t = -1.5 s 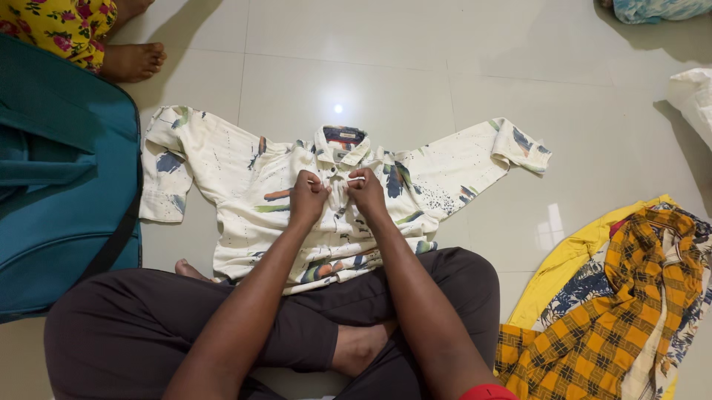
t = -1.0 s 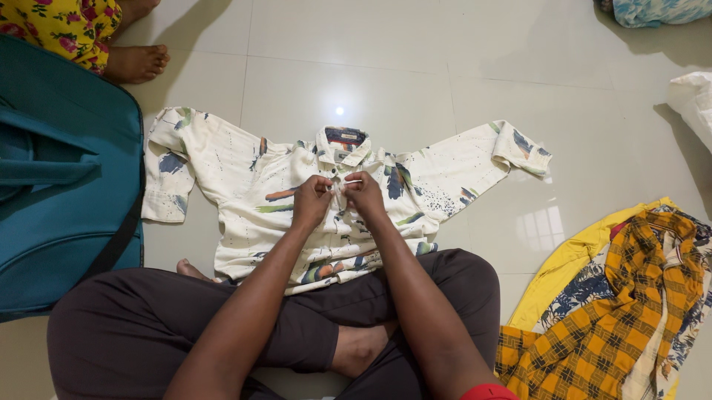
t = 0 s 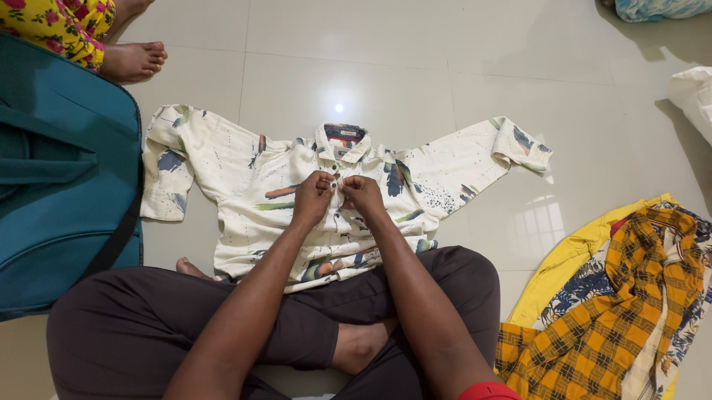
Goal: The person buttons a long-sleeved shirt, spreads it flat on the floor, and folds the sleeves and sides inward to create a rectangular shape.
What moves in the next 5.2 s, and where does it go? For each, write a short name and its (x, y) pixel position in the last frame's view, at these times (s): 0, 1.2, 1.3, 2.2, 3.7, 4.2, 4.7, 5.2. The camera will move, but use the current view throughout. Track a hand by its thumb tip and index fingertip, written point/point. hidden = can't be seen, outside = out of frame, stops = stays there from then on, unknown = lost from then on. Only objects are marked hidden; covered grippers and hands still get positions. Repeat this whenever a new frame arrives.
white paint-print long-sleeved shirt: (337, 212) (336, 212) (336, 212) (336, 212) (333, 213) (333, 214) (336, 206) (328, 199)
left hand: (332, 191)/(331, 181) (331, 187)/(330, 183) (331, 187)/(330, 183) (332, 186)/(328, 184) (329, 187)/(325, 181) (328, 187)/(325, 183) (337, 199)/(325, 170) (327, 181)/(309, 154)
right hand: (341, 187)/(340, 186) (340, 187)/(340, 185) (339, 187)/(339, 186) (339, 187)/(337, 186) (333, 192)/(335, 186) (335, 191)/(335, 188) (381, 177)/(384, 172) (484, 158)/(519, 149)

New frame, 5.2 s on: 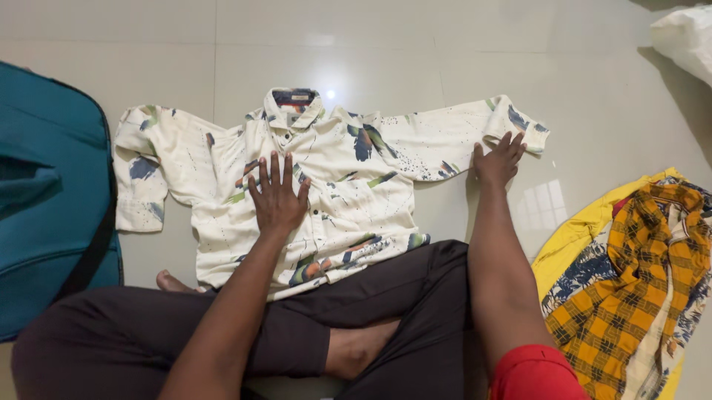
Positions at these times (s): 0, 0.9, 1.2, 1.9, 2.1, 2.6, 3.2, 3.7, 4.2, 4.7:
white paint-print long-sleeved shirt: (313, 198) (302, 197) (299, 191) (291, 178) (307, 170) (317, 171) (317, 173) (303, 153) (289, 172) (232, 284)
left hand: (308, 180)/(287, 153) (285, 161)/(257, 140) (275, 155)/(245, 137) (265, 126)/(231, 112) (269, 133)/(235, 114) (255, 216)/(233, 180) (239, 257)/(244, 197) (197, 164)/(190, 170) (109, 146)/(41, 93) (40, 96)/outside
right hand: (476, 145)/(512, 133) (337, 253)/(349, 191) (357, 211)/(358, 163) (308, 265)/(296, 200) (349, 212)/(342, 170) (404, 160)/(406, 137) (356, 225)/(351, 202) (374, 193)/(370, 174) (368, 244)/(361, 240) (364, 300)/(350, 270)

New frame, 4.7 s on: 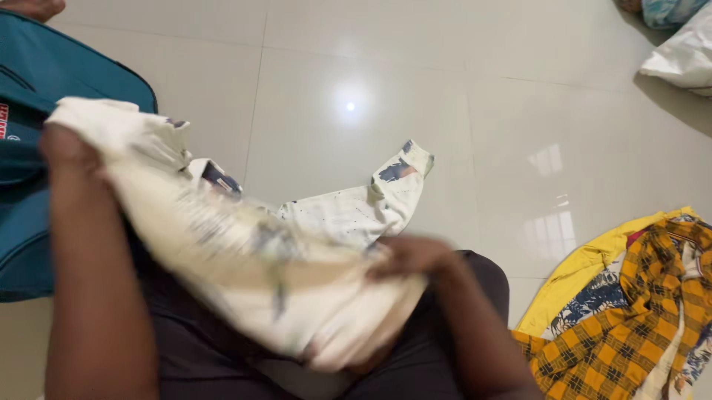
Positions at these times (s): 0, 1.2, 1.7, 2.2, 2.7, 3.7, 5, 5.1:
white paint-print long-sleeved shirt: (256, 250) (326, 144) (332, 137) (342, 139) (347, 137) (338, 160) (336, 168) (335, 170)
left hand: (111, 67)/(28, 29) (276, 165)/(279, 148) (351, 231)/(352, 230) (251, 227)/(265, 216) (267, 207)/(265, 185) (260, 189)/(232, 146) (256, 221)/(257, 190) (239, 186)/(230, 165)
right hand: (375, 278)/(362, 253) (397, 165)/(405, 169) (414, 154)/(421, 148) (456, 166)/(468, 166) (425, 188)/(425, 184) (365, 222)/(366, 172) (379, 217)/(373, 191) (373, 217)/(371, 190)

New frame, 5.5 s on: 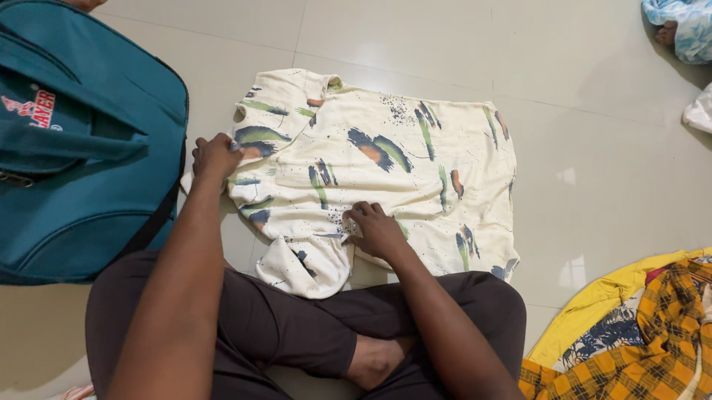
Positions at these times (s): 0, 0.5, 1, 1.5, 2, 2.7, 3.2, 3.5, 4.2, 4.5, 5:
white paint-print long-sleeved shirt: (369, 178) (367, 173) (367, 172) (371, 175) (374, 171) (364, 170) (371, 168) (384, 185) (370, 181) (365, 176) (364, 173)
left hand: (245, 153)/(230, 143) (242, 144)/(218, 131) (233, 160)/(221, 156) (246, 122)/(250, 113) (305, 18)/(290, 9) (261, 223)/(253, 170) (292, 268)/(291, 230) (293, 225)/(296, 228) (228, 200)/(216, 210) (253, 202)/(232, 182) (260, 220)/(257, 171)
right hand: (351, 242)/(347, 214) (350, 239)/(346, 212) (350, 238)/(348, 214) (350, 237)/(347, 213) (351, 235)/(348, 209) (476, 231)/(489, 226) (403, 237)/(409, 223) (335, 292)/(327, 261) (457, 217)/(457, 212) (459, 214)/(469, 202) (431, 226)/(448, 183)

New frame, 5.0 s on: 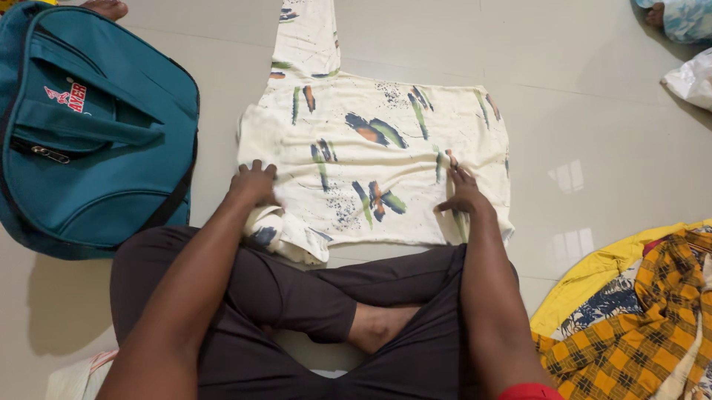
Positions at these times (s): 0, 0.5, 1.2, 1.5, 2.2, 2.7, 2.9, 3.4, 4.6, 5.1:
white paint-print long-sleeved shirt: (369, 162) (371, 165) (365, 165) (368, 158) (371, 135) (374, 141) (369, 170) (367, 167) (358, 160) (357, 153)
left hand: (274, 209)/(270, 163) (259, 156)/(252, 164) (302, 164)/(286, 134) (312, 145)/(295, 117) (320, 137)/(311, 117) (288, 218)/(297, 205) (292, 236)/(289, 230) (320, 132)/(306, 105) (302, 129)/(284, 103) (291, 161)/(281, 130)
right hand: (436, 212)/(451, 171) (436, 198)/(444, 185) (449, 174)/(460, 162) (441, 160)/(456, 143) (461, 138)/(467, 136) (449, 220)/(453, 212) (441, 242)/(448, 241) (369, 194)/(377, 160) (451, 125)/(464, 107) (475, 149)/(486, 142)

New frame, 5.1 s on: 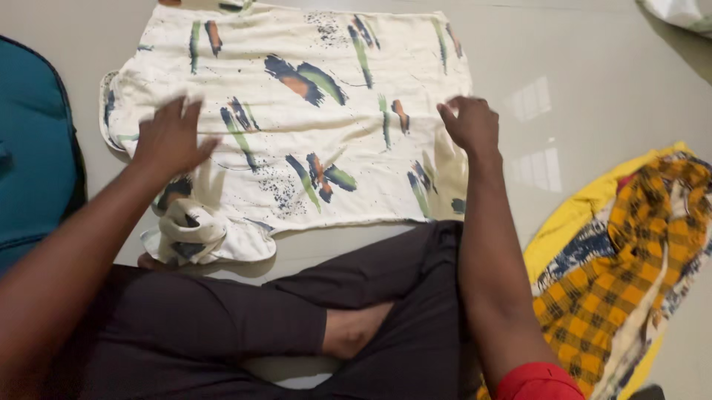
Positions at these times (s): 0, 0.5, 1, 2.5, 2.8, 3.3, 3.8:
white paint-print long-sleeved shirt: (303, 122) (310, 124) (314, 112) (328, 120) (315, 118) (313, 112) (314, 112)
left hand: (218, 142)/(196, 100) (240, 238)/(244, 196) (228, 214)/(233, 210) (220, 180)/(211, 169) (189, 161)/(147, 139) (190, 163)/(186, 166) (212, 185)/(188, 179)
right hand: (446, 104)/(458, 94) (371, 213)/(359, 191) (394, 183)/(392, 173) (434, 169)/(439, 166) (496, 141)/(495, 142) (472, 149)/(479, 151) (467, 175)/(478, 174)

